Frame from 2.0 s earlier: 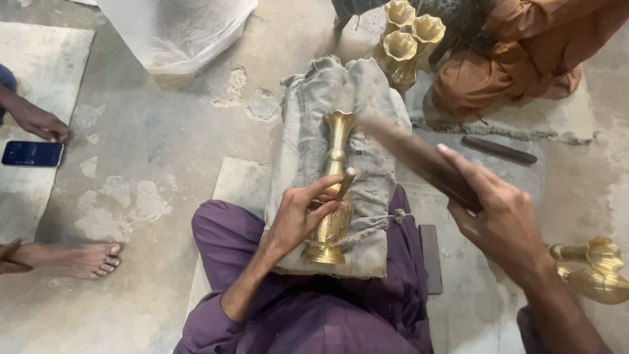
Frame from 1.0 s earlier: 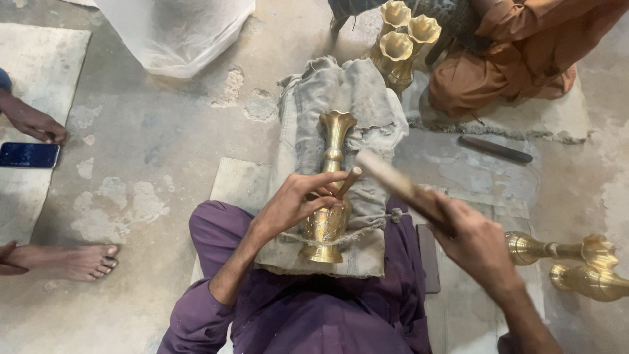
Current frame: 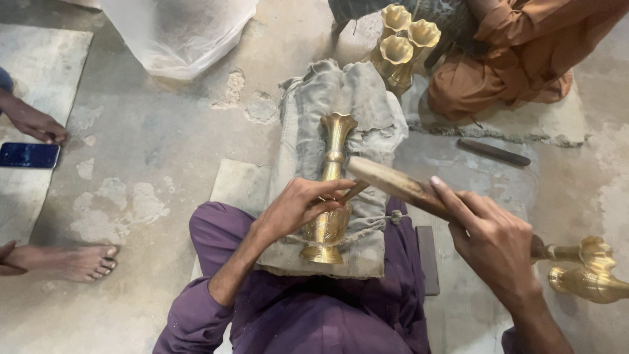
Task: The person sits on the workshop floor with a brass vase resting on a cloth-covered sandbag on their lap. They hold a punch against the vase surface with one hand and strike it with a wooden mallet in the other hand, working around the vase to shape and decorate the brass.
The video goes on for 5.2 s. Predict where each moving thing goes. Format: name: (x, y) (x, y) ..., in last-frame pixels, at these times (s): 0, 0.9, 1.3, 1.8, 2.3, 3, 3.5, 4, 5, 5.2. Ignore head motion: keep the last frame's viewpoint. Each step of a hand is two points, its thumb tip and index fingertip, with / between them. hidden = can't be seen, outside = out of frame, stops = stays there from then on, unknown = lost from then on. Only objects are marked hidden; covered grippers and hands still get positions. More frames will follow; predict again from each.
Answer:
wooden mallet stick: (444, 205) (439, 186) (433, 166) (429, 165) (433, 168) (436, 175) (442, 171) (429, 172) (445, 192) (445, 195)
small metal punch: (349, 194) (342, 192) (334, 188) (330, 190) (332, 188) (326, 185) (328, 186) (325, 188) (341, 190) (341, 192)
left hand: (341, 207)/(354, 180) (334, 207)/(341, 178) (336, 207)/(333, 176) (335, 208)/(330, 180) (336, 208)/(330, 179) (333, 202)/(324, 175) (333, 204)/(326, 175) (333, 205)/(323, 179) (337, 208)/(340, 177) (336, 208)/(339, 178)
right hand: (447, 219)/(439, 183) (442, 207)/(439, 161) (440, 191)/(427, 147) (440, 183)/(416, 145) (443, 196)/(429, 157) (443, 189)/(426, 156) (449, 182)/(422, 150) (438, 182)/(413, 152) (449, 205)/(436, 170) (445, 205)/(431, 173)

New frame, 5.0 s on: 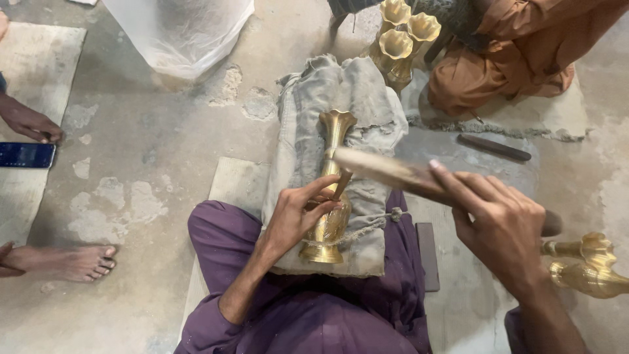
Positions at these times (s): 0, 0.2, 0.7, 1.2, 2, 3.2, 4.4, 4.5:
wooden mallet stick: (446, 190) (446, 192) (441, 197) (445, 199) (453, 232) (457, 240) (480, 192) (445, 207)
small metal punch: (340, 188) (340, 190) (347, 195) (350, 196) (321, 175) (361, 213) (353, 197) (350, 193)
left hand: (337, 206)/(339, 175) (336, 206)/(339, 176) (339, 212)/(348, 181) (340, 213)/(352, 182) (323, 194)/(321, 161) (341, 217)/(371, 204) (341, 209)/(360, 183) (340, 207)/(357, 179)
right hand: (450, 202)/(437, 167) (446, 202)/(431, 170) (443, 210)/(433, 174) (448, 213)/(441, 175) (392, 249)/(408, 234) (426, 251)/(446, 234) (443, 221)/(453, 201) (445, 215)/(450, 192)

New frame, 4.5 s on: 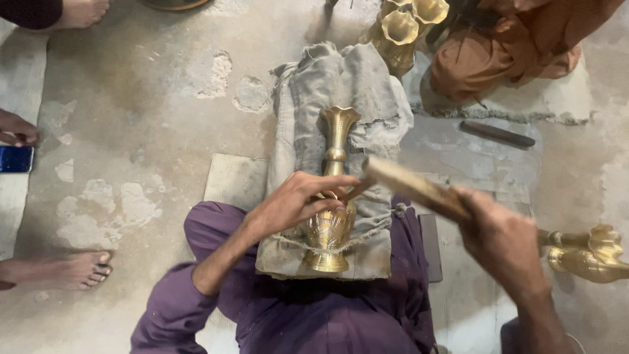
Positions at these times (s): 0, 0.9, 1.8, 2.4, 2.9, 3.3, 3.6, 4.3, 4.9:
wooden mallet stick: (452, 203) (449, 157) (440, 165) (447, 170) (454, 175) (460, 179) (459, 178) (458, 162) (425, 160)
small metal punch: (354, 193) (338, 178) (326, 176) (321, 172) (315, 172) (310, 170) (323, 173) (323, 178) (331, 177)
left hand: (344, 207)/(361, 177) (337, 202)/(336, 166) (331, 196)/(322, 165) (329, 193)/(318, 164) (325, 195)/(314, 165) (319, 193)/(308, 162) (329, 196)/(321, 162) (331, 199)/(321, 168) (335, 199)/(331, 167)
right hand: (452, 211)/(457, 187) (449, 163)/(427, 131) (438, 183)/(407, 136) (442, 189)/(416, 139) (447, 193)/(427, 145) (458, 197)/(436, 148) (456, 198)/(435, 147) (449, 172)/(427, 134) (432, 178)/(413, 136)

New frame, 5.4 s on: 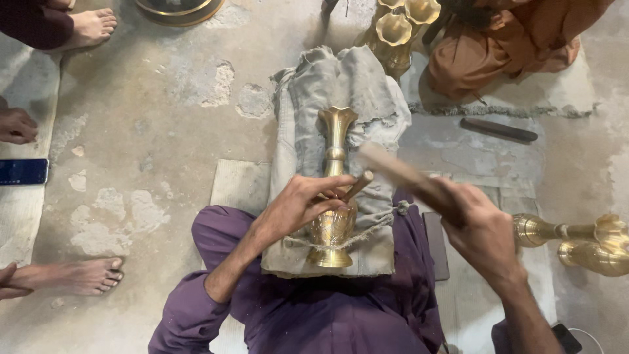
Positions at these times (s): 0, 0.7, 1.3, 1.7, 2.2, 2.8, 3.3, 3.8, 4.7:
wooden mallet stick: (432, 195) (448, 213) (496, 259) (455, 232) (443, 247) (428, 223) (439, 203) (437, 199) (424, 193)
small metal punch: (354, 190) (359, 199) (358, 183) (372, 204) (371, 217) (367, 200) (361, 187) (343, 170) (296, 147)
left hand: (344, 207)/(358, 175) (344, 213)/(363, 188) (348, 201)/(364, 171) (351, 214)/(379, 194) (352, 220)/(378, 211) (349, 209)/(374, 192) (348, 201)/(364, 175) (343, 192)/(345, 162) (302, 167)/(295, 139)
right hand: (440, 218)/(440, 179) (456, 225)/(463, 202) (429, 255)/(449, 242) (402, 251)/(412, 246) (425, 245)/(443, 238) (434, 241)/(444, 226) (442, 220)/(453, 201) (432, 222)/(445, 196) (425, 218)/(435, 188)

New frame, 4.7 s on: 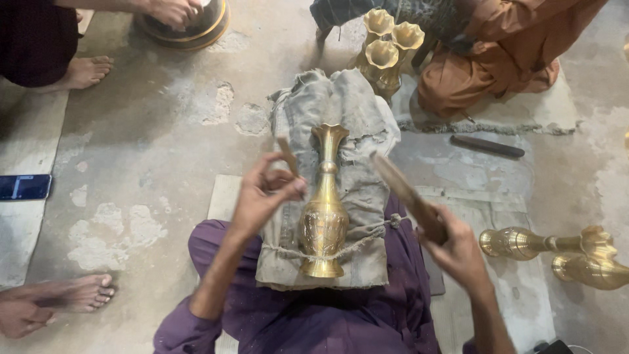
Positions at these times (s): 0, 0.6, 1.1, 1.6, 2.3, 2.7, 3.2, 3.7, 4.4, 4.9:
wooden mallet stick: (416, 206) (407, 200) (420, 199) (409, 154) (429, 167) (437, 221) (467, 234) (427, 249) (379, 277) (609, 253)
small metal punch: (291, 162) (321, 183) (324, 187) (325, 189) (343, 195) (356, 210) (359, 214) (361, 231) (261, 242) (282, 272)
left hand: (297, 181)/(291, 155) (327, 205)/(320, 178) (330, 207)/(321, 177) (329, 209)/(322, 180) (333, 214)/(342, 185) (341, 225)/(361, 200) (340, 226)/(363, 205) (340, 232)/(366, 222) (275, 245)/(274, 238) (292, 273)/(291, 257)
right hand: (418, 231)/(427, 202) (404, 225)/(409, 179) (418, 209)/(397, 178) (428, 178)/(403, 136) (434, 202)/(431, 161) (435, 230)/(444, 212) (440, 244)/(449, 226) (434, 251)/(443, 240) (377, 282)/(384, 269) (627, 233)/outside

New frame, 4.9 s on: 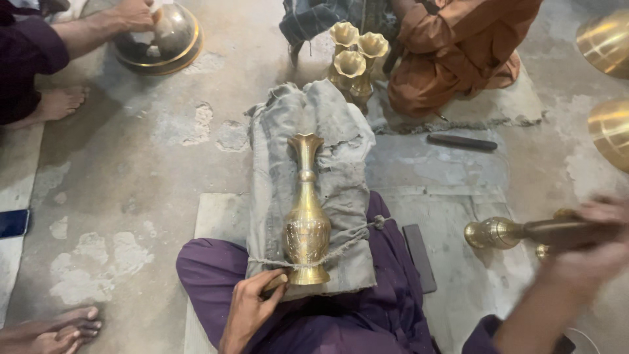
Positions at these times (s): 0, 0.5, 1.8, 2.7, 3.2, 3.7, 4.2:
wooden mallet stick: (580, 232) (589, 269) (315, 291) (327, 289) (323, 295) (317, 298) (417, 246)
small metal punch: (273, 284) (275, 284) hidden (265, 295) (245, 260) (242, 235) (291, 189)
left hand: (284, 285)/(281, 269) (286, 285)/(282, 269) (286, 285)/(286, 274) (288, 292)/(286, 278) (249, 265)/(254, 251) (254, 245)/(235, 223) (297, 208)/(280, 175)
right hand: (592, 211)/(607, 197) (587, 243)/(614, 232) (340, 298)/(332, 269) (349, 297)/(340, 270) (350, 297)/(333, 273) (340, 295)/(318, 273) (363, 259)/(375, 250)

